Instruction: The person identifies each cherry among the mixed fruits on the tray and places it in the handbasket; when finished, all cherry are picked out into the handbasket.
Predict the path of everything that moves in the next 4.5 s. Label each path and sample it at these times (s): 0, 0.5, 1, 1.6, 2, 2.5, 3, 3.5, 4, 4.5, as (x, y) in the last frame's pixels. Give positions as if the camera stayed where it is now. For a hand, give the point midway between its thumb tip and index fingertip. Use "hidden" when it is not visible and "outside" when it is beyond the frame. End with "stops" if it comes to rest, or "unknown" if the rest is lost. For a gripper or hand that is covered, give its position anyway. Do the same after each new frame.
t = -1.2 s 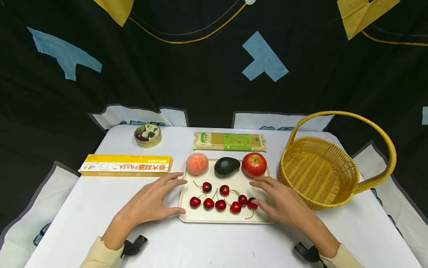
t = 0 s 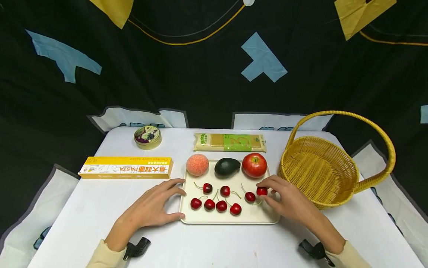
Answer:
red cherry: (262, 191) (288, 166) (297, 163) (298, 167) stops
right hand: (254, 192) (281, 167) (290, 164) (290, 167) (288, 169) (289, 166) (283, 158) (263, 168) (247, 183) (239, 197)

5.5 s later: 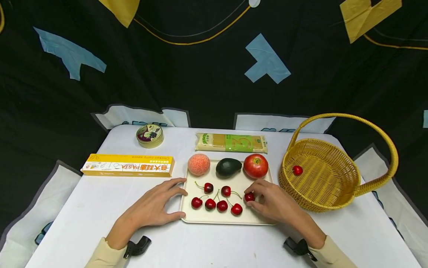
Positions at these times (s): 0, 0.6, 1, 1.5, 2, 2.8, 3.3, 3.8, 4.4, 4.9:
dark red cherry: (249, 197) (270, 177) (285, 170) (291, 170) (293, 172) stops
right hand: (241, 199) (261, 179) (277, 173) (283, 171) (286, 173) (286, 175) (286, 176) (283, 170) (268, 172) (248, 190)

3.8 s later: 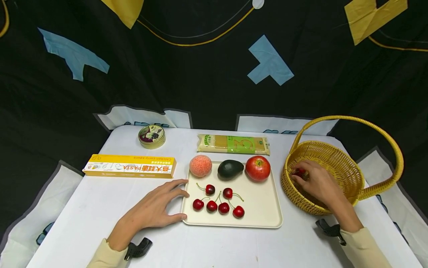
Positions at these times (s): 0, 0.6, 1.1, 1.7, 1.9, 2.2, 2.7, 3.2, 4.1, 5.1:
red cherry: (239, 212) (239, 212) (239, 212) (239, 212) (238, 213) (238, 214) (243, 214) (256, 200) (288, 176) (295, 173)
right hand: (286, 173) (270, 174) (250, 192) (238, 210) (235, 215) (234, 217) (237, 216) (249, 203) (282, 177) (288, 174)

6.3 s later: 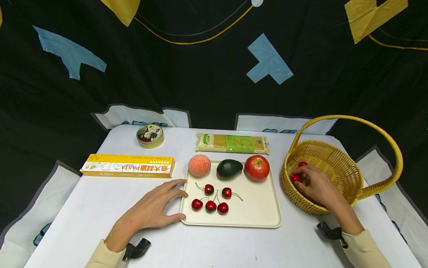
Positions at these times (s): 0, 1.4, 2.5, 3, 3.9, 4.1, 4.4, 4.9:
red cherry: (227, 193) (227, 193) (227, 194) (231, 196) (268, 178) (276, 175) (289, 173) (296, 174)
right hand: (287, 178) (259, 175) (222, 195) (226, 198) (263, 180) (271, 177) (282, 175) (290, 175)

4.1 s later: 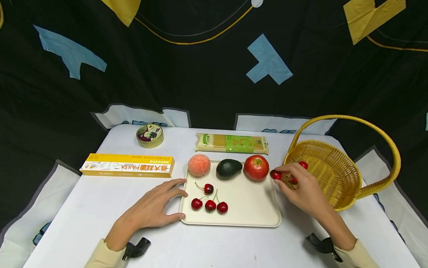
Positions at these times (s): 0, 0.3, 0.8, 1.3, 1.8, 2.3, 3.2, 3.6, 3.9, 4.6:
red cherry: (276, 175) (288, 173) (295, 173) (293, 179) stops
right hand: (271, 176) (282, 174) (289, 174) (285, 179) (285, 178) (285, 179) (277, 170) (249, 181) (228, 195) (214, 215)

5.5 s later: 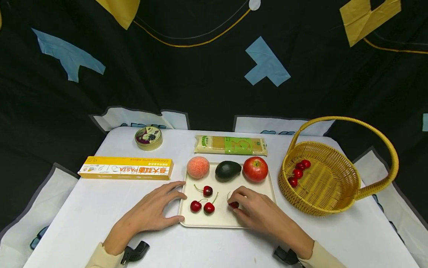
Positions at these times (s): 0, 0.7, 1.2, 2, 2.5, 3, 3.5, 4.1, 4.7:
dark red cherry: (233, 205) (275, 178) (298, 170) (312, 169) (313, 169) stops
right hand: (226, 207) (268, 180) (290, 171) (304, 170) (305, 170) (306, 170) (300, 160) (244, 177) (214, 203)

